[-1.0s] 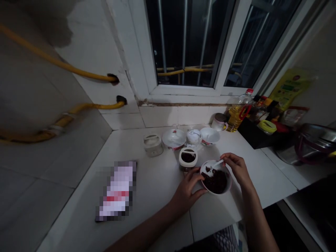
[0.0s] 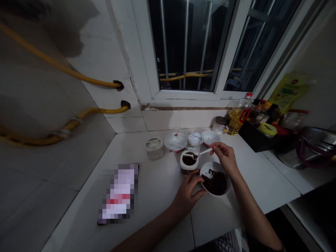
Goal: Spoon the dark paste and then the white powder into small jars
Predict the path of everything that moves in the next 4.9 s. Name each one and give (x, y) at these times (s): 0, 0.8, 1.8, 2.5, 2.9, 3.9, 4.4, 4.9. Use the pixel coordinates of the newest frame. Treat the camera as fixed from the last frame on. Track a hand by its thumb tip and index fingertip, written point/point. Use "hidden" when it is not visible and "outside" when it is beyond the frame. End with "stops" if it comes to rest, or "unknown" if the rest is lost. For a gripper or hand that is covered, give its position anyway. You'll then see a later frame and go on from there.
small white plastic spoon: (204, 153) (212, 163) (213, 164) (200, 156) (214, 161) (214, 166) (213, 161) (201, 157)
right hand: (212, 146)/(209, 149) (217, 162)/(213, 163) (217, 156)/(216, 158) (207, 155)/(203, 154) (224, 153)/(220, 154) (220, 160)/(216, 160) (219, 156)/(216, 156) (213, 158)/(206, 156)

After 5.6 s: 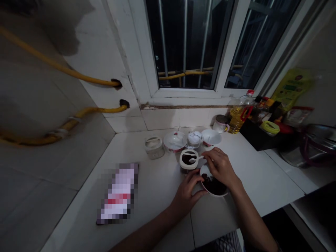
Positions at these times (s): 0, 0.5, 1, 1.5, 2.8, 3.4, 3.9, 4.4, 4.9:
small white plastic spoon: (198, 159) (210, 167) (213, 165) (205, 155) (214, 166) (207, 155) (214, 158) (210, 168) (215, 166)
right hand: (207, 157)/(200, 158) (217, 161)/(211, 162) (220, 159)/(216, 160) (215, 150)/(212, 150) (219, 161)/(215, 162) (216, 151)/(213, 150) (224, 154)/(219, 154) (214, 164)/(210, 166) (221, 161)/(218, 161)

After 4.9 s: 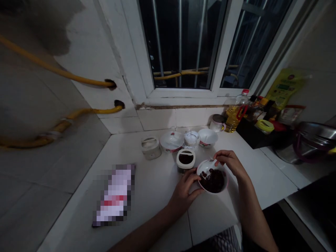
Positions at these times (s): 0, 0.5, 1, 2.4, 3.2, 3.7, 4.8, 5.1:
small white plastic spoon: (212, 165) (202, 154) (208, 157) (204, 158) (208, 166) (211, 166) (211, 155) (210, 168)
right hand: (217, 159)/(214, 160) (212, 148)/(209, 148) (219, 153)/(213, 154) (212, 153)/(210, 153) (214, 159)/(209, 161) (217, 158)/(214, 160) (221, 152)/(216, 152) (216, 163)/(212, 166)

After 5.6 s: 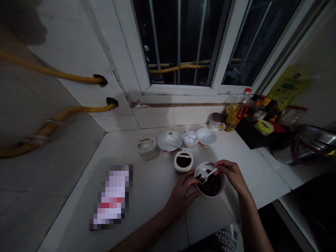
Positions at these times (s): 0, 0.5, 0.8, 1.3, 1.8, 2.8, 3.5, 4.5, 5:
small white plastic spoon: (210, 174) (204, 159) (189, 162) (208, 168) (211, 173) (201, 159) (207, 176) (212, 173) (196, 159)
right hand: (217, 166)/(214, 167) (214, 155)/(212, 156) (202, 165)/(192, 163) (216, 166)/(212, 166) (217, 166)/(215, 169) (215, 163)/(208, 160) (214, 169)/(210, 172) (221, 167)/(219, 169) (208, 160)/(202, 158)

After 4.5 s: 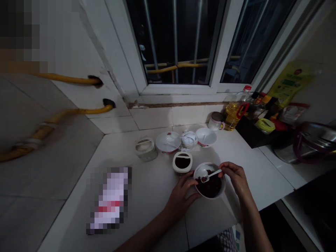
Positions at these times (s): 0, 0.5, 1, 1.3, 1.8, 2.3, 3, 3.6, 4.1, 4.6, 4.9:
small white plastic spoon: (212, 174) (195, 159) (212, 170) (207, 180) (212, 174) (194, 161) (209, 172) (213, 175) (205, 163) (198, 162) (213, 169)
right hand: (221, 167)/(219, 169) (207, 160)/(201, 159) (222, 167)/(216, 168) (214, 173)/(209, 176) (222, 168)/(219, 170) (206, 163)/(199, 161) (219, 171)/(215, 171) (223, 169)/(221, 171) (216, 160)/(214, 161) (213, 165)/(205, 162) (224, 167)/(219, 165)

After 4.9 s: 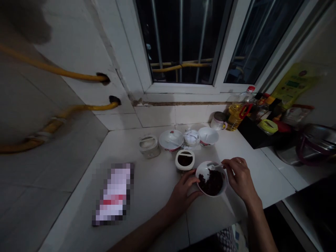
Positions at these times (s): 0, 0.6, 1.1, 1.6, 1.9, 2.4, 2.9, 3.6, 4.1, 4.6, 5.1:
small white plastic spoon: (215, 167) (210, 176) (209, 172) (208, 179) (211, 177) (213, 168) (191, 160) (210, 179) (214, 174) (201, 157) (208, 161)
right hand: (226, 166)/(220, 164) (217, 169)/(215, 173) (216, 166)/(211, 168) (215, 172)/(212, 176) (220, 169)/(218, 172) (223, 164)/(221, 165) (205, 164)/(195, 162) (217, 172)/(212, 176) (224, 167)/(221, 170) (214, 157)/(210, 156) (222, 164)/(215, 161)

